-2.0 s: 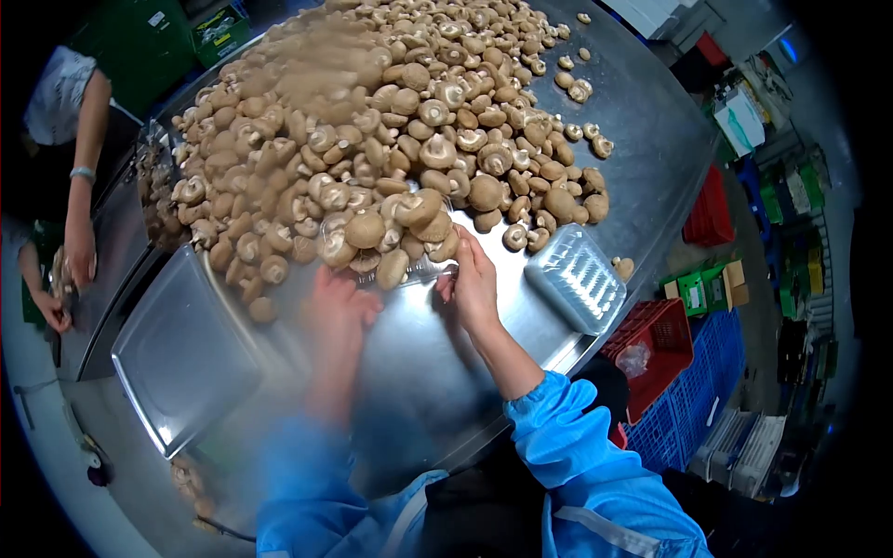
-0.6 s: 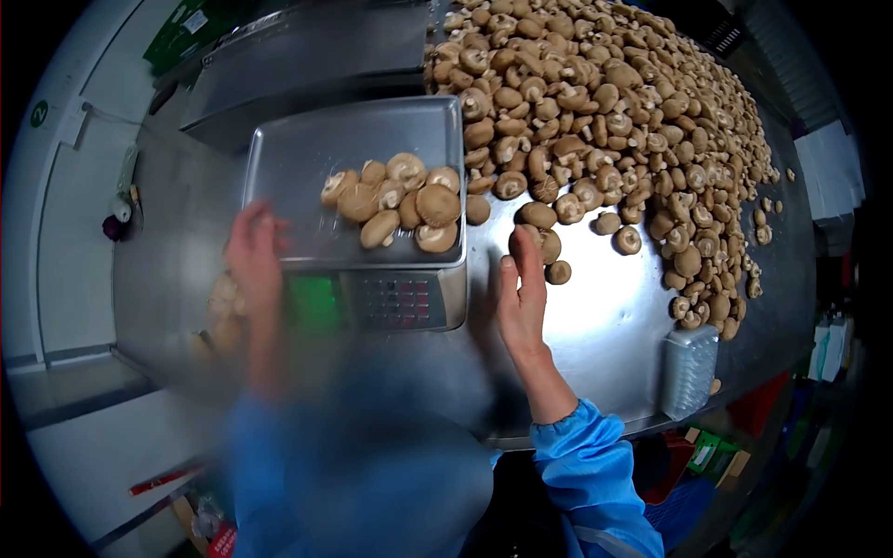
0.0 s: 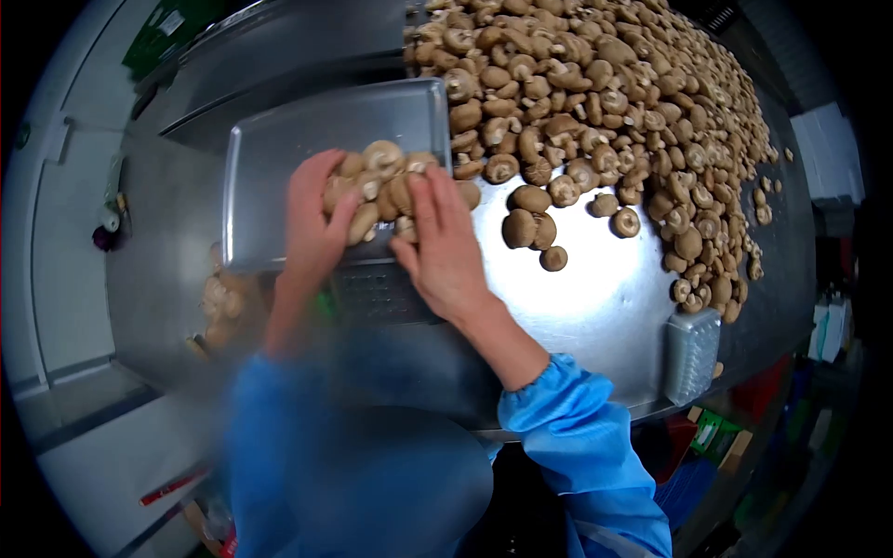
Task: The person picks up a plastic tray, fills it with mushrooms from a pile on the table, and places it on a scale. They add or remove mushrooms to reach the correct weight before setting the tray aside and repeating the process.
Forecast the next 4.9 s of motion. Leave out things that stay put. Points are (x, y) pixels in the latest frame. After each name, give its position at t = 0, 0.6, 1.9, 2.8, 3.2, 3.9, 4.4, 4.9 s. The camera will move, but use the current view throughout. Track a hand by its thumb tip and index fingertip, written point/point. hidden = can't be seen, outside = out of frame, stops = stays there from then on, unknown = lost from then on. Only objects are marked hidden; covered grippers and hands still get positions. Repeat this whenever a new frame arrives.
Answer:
small brown mushroom: (554, 258) (564, 259) (313, 220) (313, 220) (313, 220) (313, 220) hidden hidden
left hand: (350, 192)/(340, 156) (273, 229)/(276, 195) (251, 265)/(234, 241) (524, 363)/(539, 349) (528, 359)/(540, 352) (553, 358)/(565, 351) (536, 364)/(546, 357) (536, 368)/(550, 341)
right hand: (399, 239)/(414, 177) (553, 272)/(572, 244) (673, 348)/(703, 328) (682, 384)/(721, 363) (679, 387)/(713, 369) (682, 380)/(723, 361) (680, 383)/(722, 360) (662, 394)/(688, 374)

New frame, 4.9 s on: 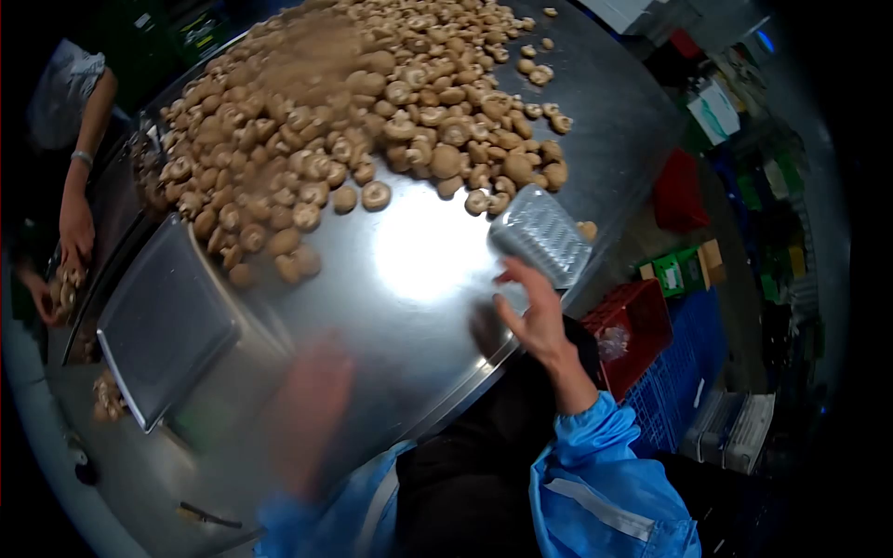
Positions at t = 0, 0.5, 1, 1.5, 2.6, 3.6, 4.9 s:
clear plastic tray: hidden (352, 350) (330, 303) (292, 175) (273, 236) (132, 326) (132, 326)
large brown mushroom: hidden hidden hidden hidden (292, 228) (162, 323) (162, 323)
left hand: (340, 366)/(330, 338) (314, 350)/(300, 333) (301, 335)/(303, 329) (262, 208)/(265, 201) (261, 274)/(269, 267) (158, 391)/(140, 380) (241, 360)/(211, 327)
right hand: (501, 302)/(507, 265) (399, 322)/(390, 315) (379, 299)/(379, 272) (331, 166)/(326, 171) (357, 224)/(353, 213) (260, 312)/(255, 285) (306, 339)/(293, 341)

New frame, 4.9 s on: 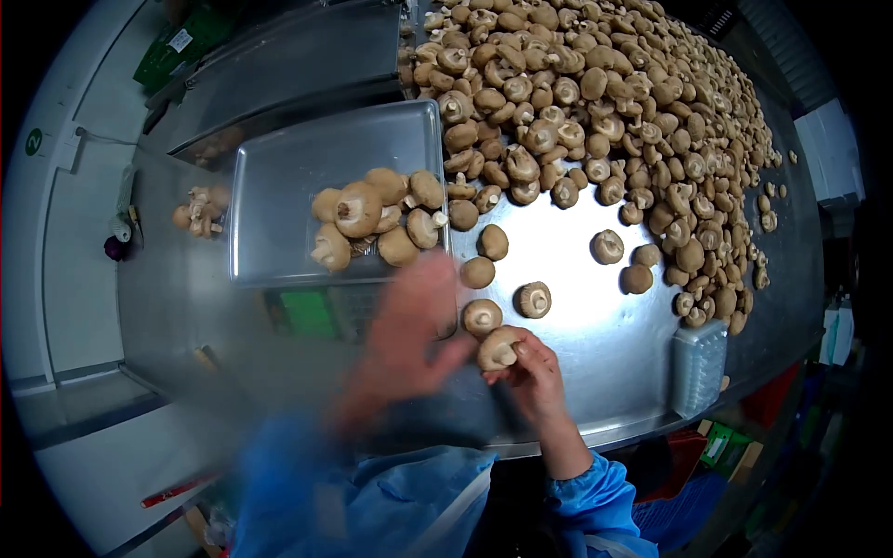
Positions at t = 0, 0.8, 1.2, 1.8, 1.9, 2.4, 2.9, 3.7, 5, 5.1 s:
clear plastic tray: hidden hidden hidden hidden hidden hidden hidden hidden (710, 368) (733, 379)
large brown mushroom: (357, 209) (498, 352) (546, 362) (613, 303) stops
brown mushroom: (498, 350) (510, 330) (545, 333) (639, 301) stops
pale-stemmed mushroom: (481, 318) (481, 318) (481, 318) (481, 318) (481, 318) (503, 317) (215, 65) hidden hidden hidden
pale-stemmed mushroom: (533, 300) (533, 300) (533, 300) (533, 300) (533, 300) (533, 300) (533, 300) (533, 300) (552, 315) (554, 316)
left hand: (462, 333)/(463, 284) (478, 357)/(479, 347) (526, 375)/(528, 356) (477, 344)/(486, 318) (484, 345)/(492, 315) (498, 335)/(505, 304) (206, 72)/(208, 69) (186, 83)/(187, 74) (576, 346)/(579, 305) (586, 372)/(590, 323)
right hand: (522, 342)/(499, 330) (529, 333)/(511, 321) (561, 333)/(542, 324) (702, 363)/(729, 350) (720, 378)/(744, 367) (706, 382)/(721, 368) (709, 380)/(720, 370) (695, 381)/(722, 373) (718, 388)/(735, 372) (736, 401)/(741, 388)

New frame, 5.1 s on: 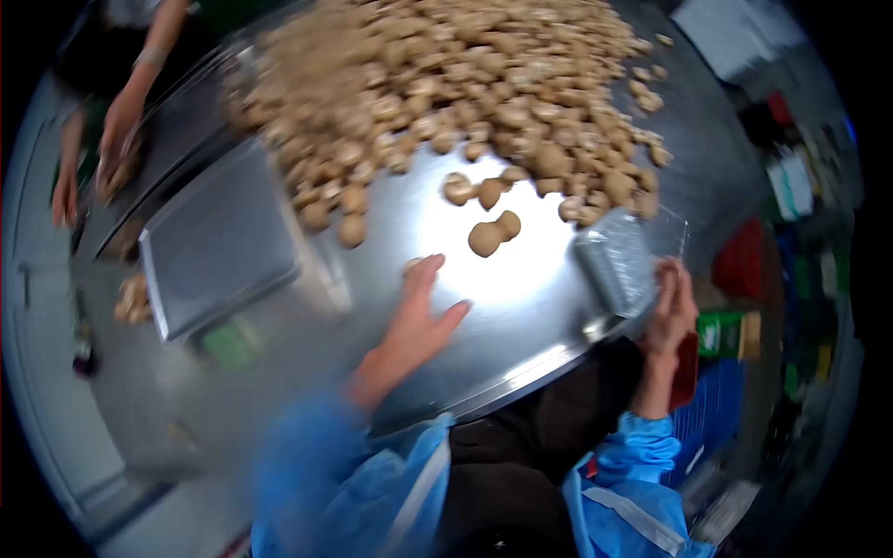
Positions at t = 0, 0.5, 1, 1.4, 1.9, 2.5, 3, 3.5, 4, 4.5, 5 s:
clear plastic tray: (656, 255) (484, 315) (508, 299) (520, 144) (513, 155) (302, 205) (224, 254) (195, 250) stops
pale-stemmed mushroom: (414, 268) (424, 253) stops
brown mushroom: hidden hidden hidden hidden hidden (221, 186) (221, 186) (175, 226) (179, 254) hidden hidden
round brown mushroom: hidden hidden hidden hidden hidden hidden (256, 190) (218, 175) (218, 175) (218, 175) (178, 216)
left hand: (462, 306)/(444, 259) (412, 319)/(414, 309) (465, 325)/(462, 309) (470, 154)/(477, 145) (462, 176)/(465, 161) (258, 255)/(251, 220) (193, 302)/(182, 280) (187, 220)/(182, 200) (184, 256)/(182, 229) (185, 256)/(180, 233) (188, 258)/(184, 227)
right hand: (667, 274)/(668, 260) (519, 329)/(524, 300) (549, 322)/(546, 302) (551, 174)/(556, 163) (548, 181)/(551, 166) (369, 227)/(375, 190) (269, 270)/(277, 218) (259, 276)/(264, 219) (232, 246)/(229, 208) (246, 207)/(246, 167) (194, 221)/(174, 197)

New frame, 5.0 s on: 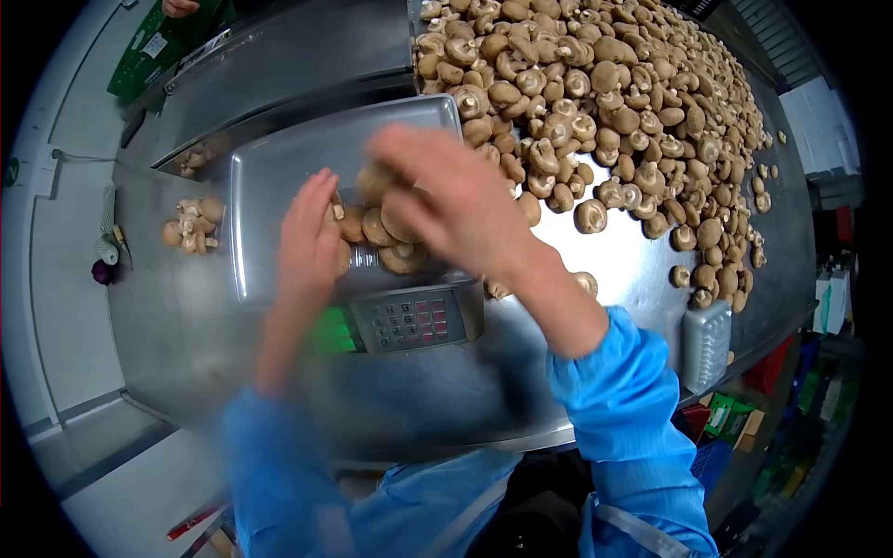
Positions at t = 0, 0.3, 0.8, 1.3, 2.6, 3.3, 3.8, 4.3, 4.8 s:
clear plastic tray: hidden hidden hidden hidden (566, 325) (647, 184) (646, 225) (409, 225) (377, 233)
round brown mushroom: (377, 181) (333, 258) (373, 301) (373, 301) hidden hidden hidden hidden hidden
left hand: (329, 223)/(332, 178) (319, 216)/(322, 177) (236, 318)/(240, 261) (368, 373)/(368, 347) (527, 326)/(527, 317) (610, 181)/(613, 163) (592, 234)/(593, 201) (338, 269)/(340, 228) (356, 294)/(349, 253)
right hand: (396, 195)/(380, 149) (361, 268)/(335, 241) (704, 321)/(731, 301) (699, 377)/(727, 353) (598, 357)/(600, 332) (674, 212)/(669, 204) (677, 263)/(677, 240) (485, 267)/(496, 231) (643, 225)/(670, 197)

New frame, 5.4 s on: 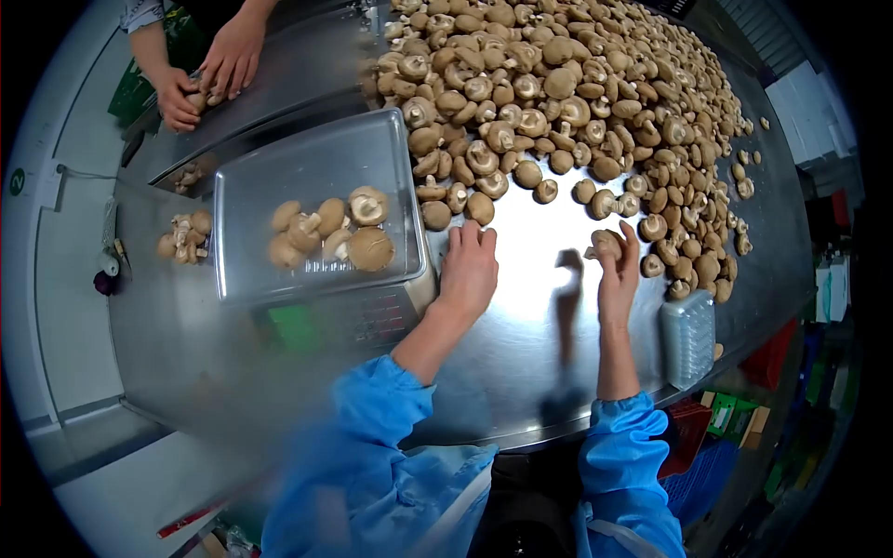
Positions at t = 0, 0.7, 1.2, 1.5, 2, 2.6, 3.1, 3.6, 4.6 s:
brown mushroom: (606, 246) (363, 219) (324, 228) (324, 228) (324, 228) (324, 228) (324, 228) (324, 228) hidden
small brown mushroom: hidden hidden hidden (435, 362) (339, 330) (310, 264) (310, 264) (310, 264) hidden
left hand: (488, 258)/(492, 239) (327, 254)/(319, 210) (344, 336)/(345, 313) (415, 349)/(433, 334) (345, 334)/(330, 308) (265, 293)/(212, 270) (406, 332)/(408, 305) (523, 365)/(538, 353) (527, 386)/(540, 381)
right hand: (604, 244)/(618, 224) (367, 245)/(366, 187) (449, 295)/(448, 270) (439, 365)/(429, 333) (493, 353)/(489, 334) (621, 328)/(636, 303) (673, 352)/(712, 328) stops

